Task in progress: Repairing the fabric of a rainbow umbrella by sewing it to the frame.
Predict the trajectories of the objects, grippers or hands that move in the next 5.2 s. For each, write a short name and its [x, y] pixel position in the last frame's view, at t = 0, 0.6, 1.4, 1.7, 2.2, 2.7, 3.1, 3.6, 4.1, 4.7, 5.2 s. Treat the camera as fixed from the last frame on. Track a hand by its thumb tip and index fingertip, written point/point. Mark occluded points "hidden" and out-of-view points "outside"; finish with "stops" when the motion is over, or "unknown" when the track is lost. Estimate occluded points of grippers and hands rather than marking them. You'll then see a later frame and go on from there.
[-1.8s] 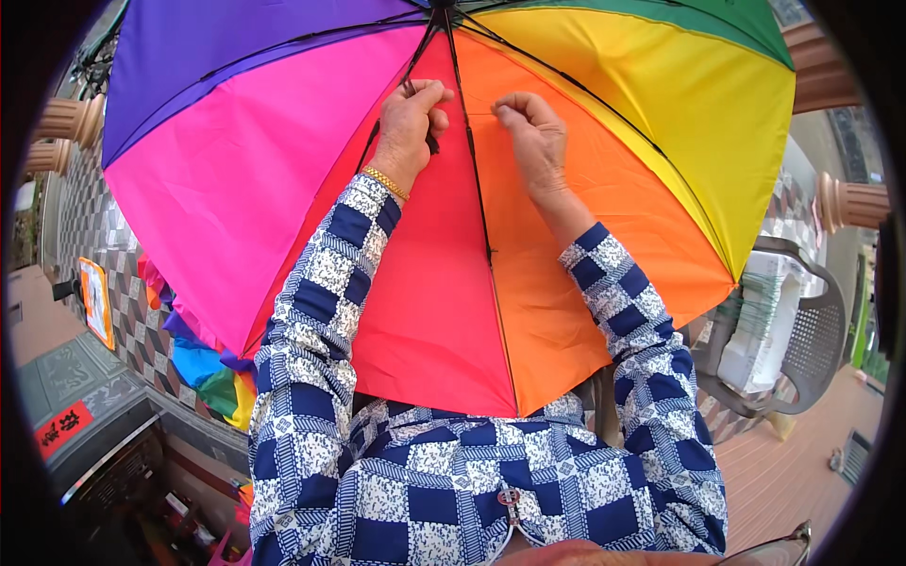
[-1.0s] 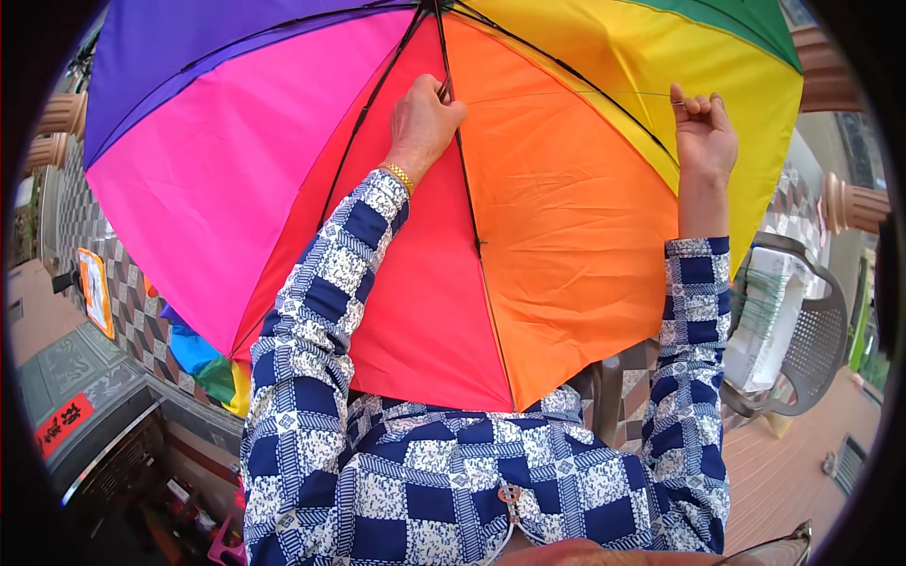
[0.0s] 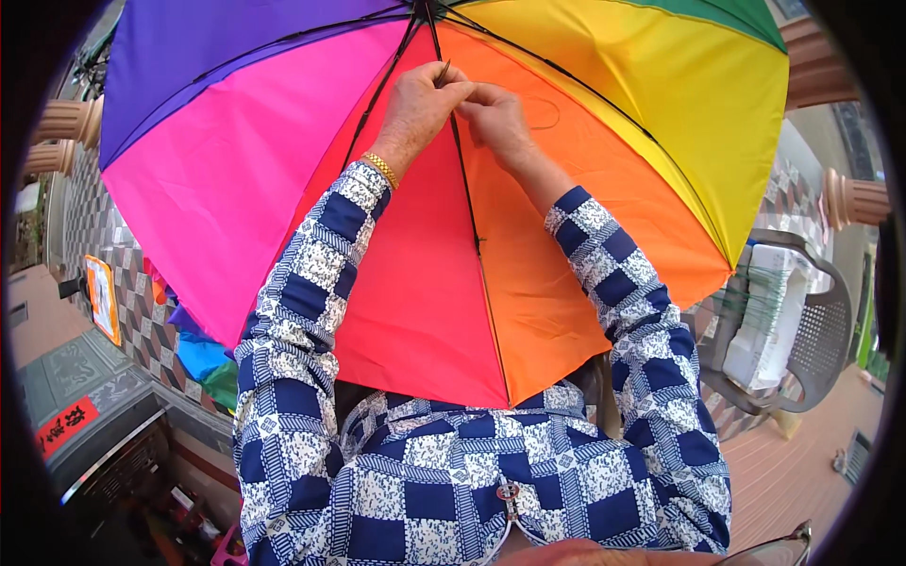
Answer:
open rainbow umbrella: [453, 163] [444, 167] [447, 177] [447, 178] [443, 177] [434, 161] [439, 131] [426, 135] [423, 144] [421, 136] [425, 177]
small black thread snips: [444, 69] [448, 106] [439, 127] [434, 124] [427, 120] [353, 215] [351, 216] [343, 220] [321, 219] [322, 214] [352, 219]
sewing needle with green thread: [464, 96] [655, 116] [720, 153] [727, 163] [717, 229] [661, 483] hidden hidden hidden [562, 315] [584, 333]
left hand: [466, 85]/[459, 90] [449, 107]/[440, 104] [436, 133]/[424, 128] [428, 131]/[423, 132] [431, 137]/[417, 132] [373, 217]/[370, 212] [361, 223]/[360, 220] [362, 222]/[361, 218] [338, 216]/[329, 211] [323, 231]/[306, 217] [356, 229]/[337, 223]
right hand: [458, 103]/[454, 97] [671, 100]/[663, 97] [762, 154]/[755, 143] [766, 168]/[758, 156] [773, 250]/[767, 245] [724, 548]/[714, 558] outside unknown

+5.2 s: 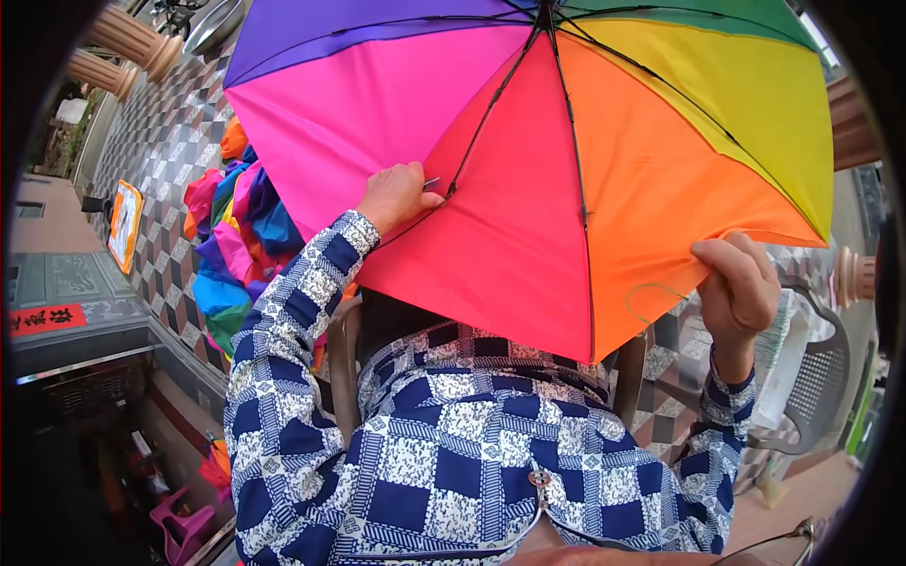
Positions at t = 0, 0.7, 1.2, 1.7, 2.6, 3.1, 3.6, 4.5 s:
open rainbow umbrella: [538, 134] [522, 188] [506, 192] [507, 161] [510, 176] [508, 182] [513, 153] [515, 122]
small black thread snips: [429, 183] [411, 190] [353, 269] [358, 273] [353, 281] [361, 302] [425, 184] [437, 157]
left hand: [432, 193]/[412, 184] [422, 200]/[411, 192] [367, 265]/[359, 273] [375, 270]/[373, 277] [376, 272]/[379, 280] [379, 287]/[379, 292] [436, 195]/[420, 181] [441, 157]/[430, 156]
right hand: [699, 260]/[703, 247] [660, 270]/[655, 263] [658, 249]/[652, 244] [439, 252]/[434, 243] [400, 246]/[400, 240] [399, 252]/[403, 245] [477, 292]/[475, 277] [611, 260]/[615, 260]

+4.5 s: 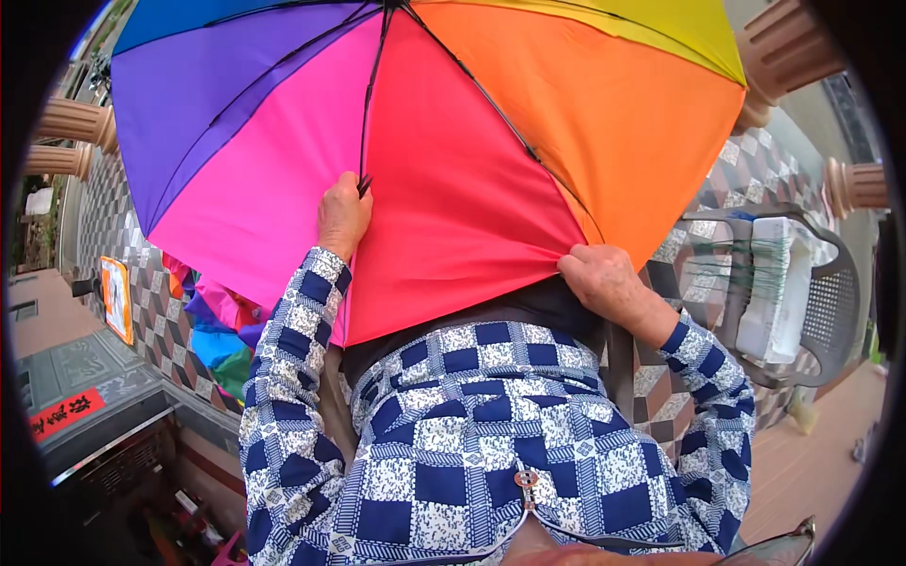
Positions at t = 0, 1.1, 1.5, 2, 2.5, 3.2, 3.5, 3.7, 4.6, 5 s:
open rainbow umbrella: [432, 127] [418, 157] [418, 160] [420, 165] [418, 165] [419, 164] [416, 165] [417, 167] [424, 173] [428, 168]
small black thread snips: [362, 185] [396, 208] [391, 210] [389, 213] [391, 198] [380, 202] [388, 199] [391, 198] [396, 199] [404, 197]
sewing needle with green thread: hidden [439, 195] [430, 192] [427, 194] [422, 187] [412, 187] [416, 183] [418, 183] [423, 188] [429, 185]
left hand: [366, 185]/[355, 187] [405, 184]/[408, 189] [400, 186]/[404, 191] [400, 189]/[403, 194] [411, 188]/[411, 191] [398, 187]/[398, 191] [403, 183]/[403, 187] [407, 182]/[408, 186] [413, 185]/[412, 189] [417, 183]/[418, 188]
right hand: [575, 271]/[580, 271] [456, 191]/[450, 185] [441, 192]/[445, 192] [437, 192]/[439, 193] [429, 187]/[429, 186] [427, 198]/[435, 197] [429, 195]/[434, 193] [430, 196]/[435, 194] [433, 199]/[445, 199] [439, 193]/[440, 195]

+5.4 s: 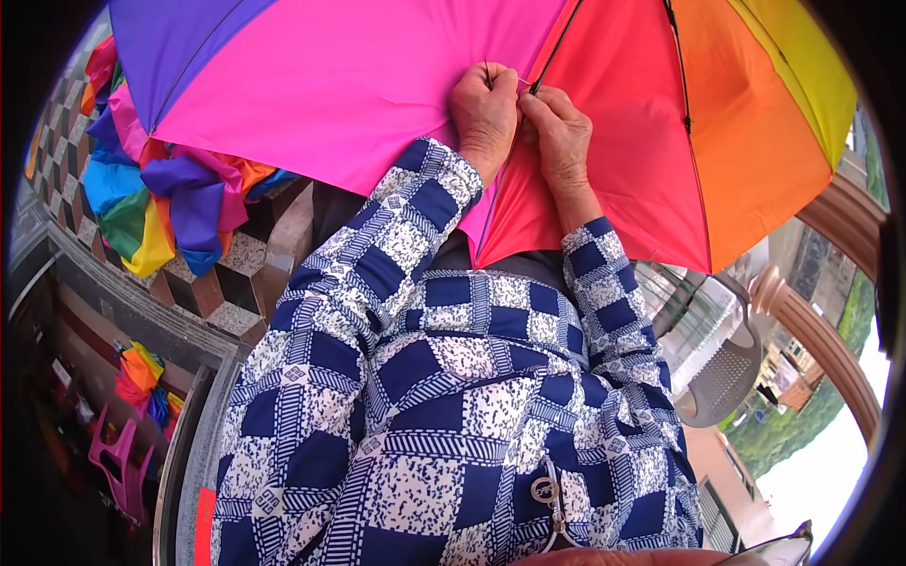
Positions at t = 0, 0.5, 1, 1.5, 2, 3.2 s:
open rainbow umbrella: [531, 68] [525, 71] [518, 73] [528, 63] [521, 60] [509, 68]
small black thread snips: [488, 76] [488, 76] [482, 63] [489, 59] [466, 77] [470, 78]
sewing needle with green thread: [524, 82] [521, 90] [572, 84] [744, 172] [537, 86] [515, 85]
right hand: [529, 98]/[523, 100] [526, 106]/[525, 105] [592, 90]/[589, 90] [766, 184]/[765, 177] [554, 99]/[550, 95] [524, 92]/[519, 83]

